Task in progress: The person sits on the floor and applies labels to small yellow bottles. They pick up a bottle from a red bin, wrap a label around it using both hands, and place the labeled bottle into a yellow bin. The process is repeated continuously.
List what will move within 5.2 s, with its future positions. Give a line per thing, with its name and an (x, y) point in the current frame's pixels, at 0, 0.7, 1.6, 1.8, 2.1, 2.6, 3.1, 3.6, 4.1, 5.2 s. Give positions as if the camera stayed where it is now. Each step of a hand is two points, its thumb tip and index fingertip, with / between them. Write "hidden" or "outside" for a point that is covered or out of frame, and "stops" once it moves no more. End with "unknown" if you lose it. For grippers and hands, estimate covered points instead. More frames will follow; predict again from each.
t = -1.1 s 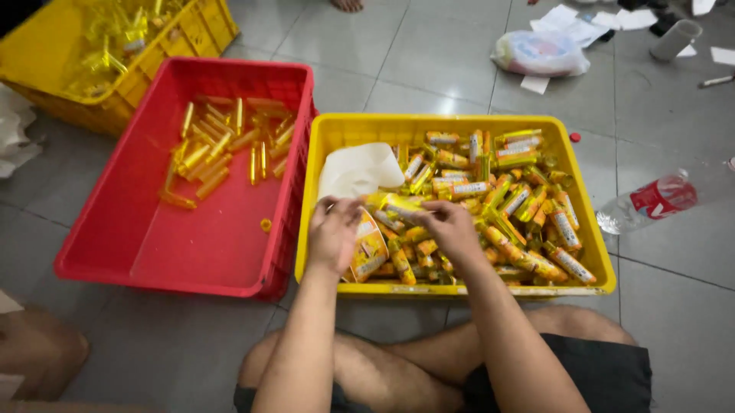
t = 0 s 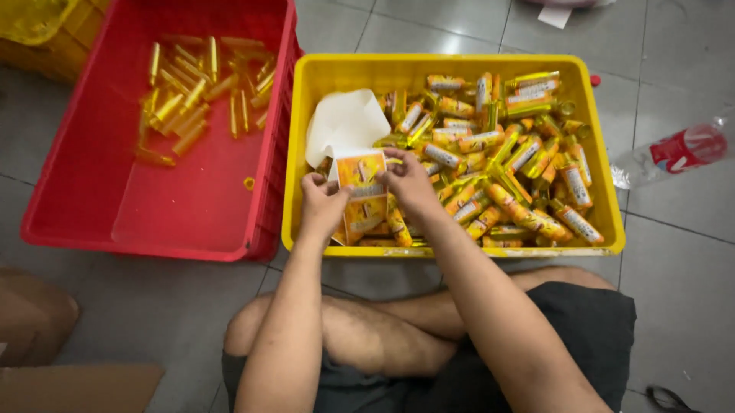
white backing strip with orange labels: (354, 166) (348, 156) (343, 147) (345, 155) (340, 165) (342, 166) (323, 155) stops
orange label sticker: (362, 171) (376, 175) (365, 161) (379, 167) (378, 185) (404, 170) (317, 175) (246, 135) (381, 166) (452, 198)
unlabeled clear yellow bottle: (249, 185) (249, 185) (249, 185) (249, 185) (249, 185) (249, 185) (249, 185) (249, 185) (210, 147) (407, 178)
left hand: (353, 190)/(324, 179) (364, 198)/(360, 203) (367, 193)/(353, 165) (374, 205)/(360, 157) (377, 210)/(371, 155) (377, 206)/(367, 154) (290, 180)/(272, 153) (218, 191)/(200, 155) (237, 157)/(217, 130) (407, 198)/(395, 166)
right hand: (379, 175)/(386, 151) (399, 173)/(402, 147) (377, 187)/(371, 178) (381, 198)/(379, 182) (391, 199)/(388, 190) (457, 150)/(447, 147) (334, 205)/(346, 176) (258, 135)/(261, 151) (383, 175)/(392, 188) (460, 183)/(459, 198)

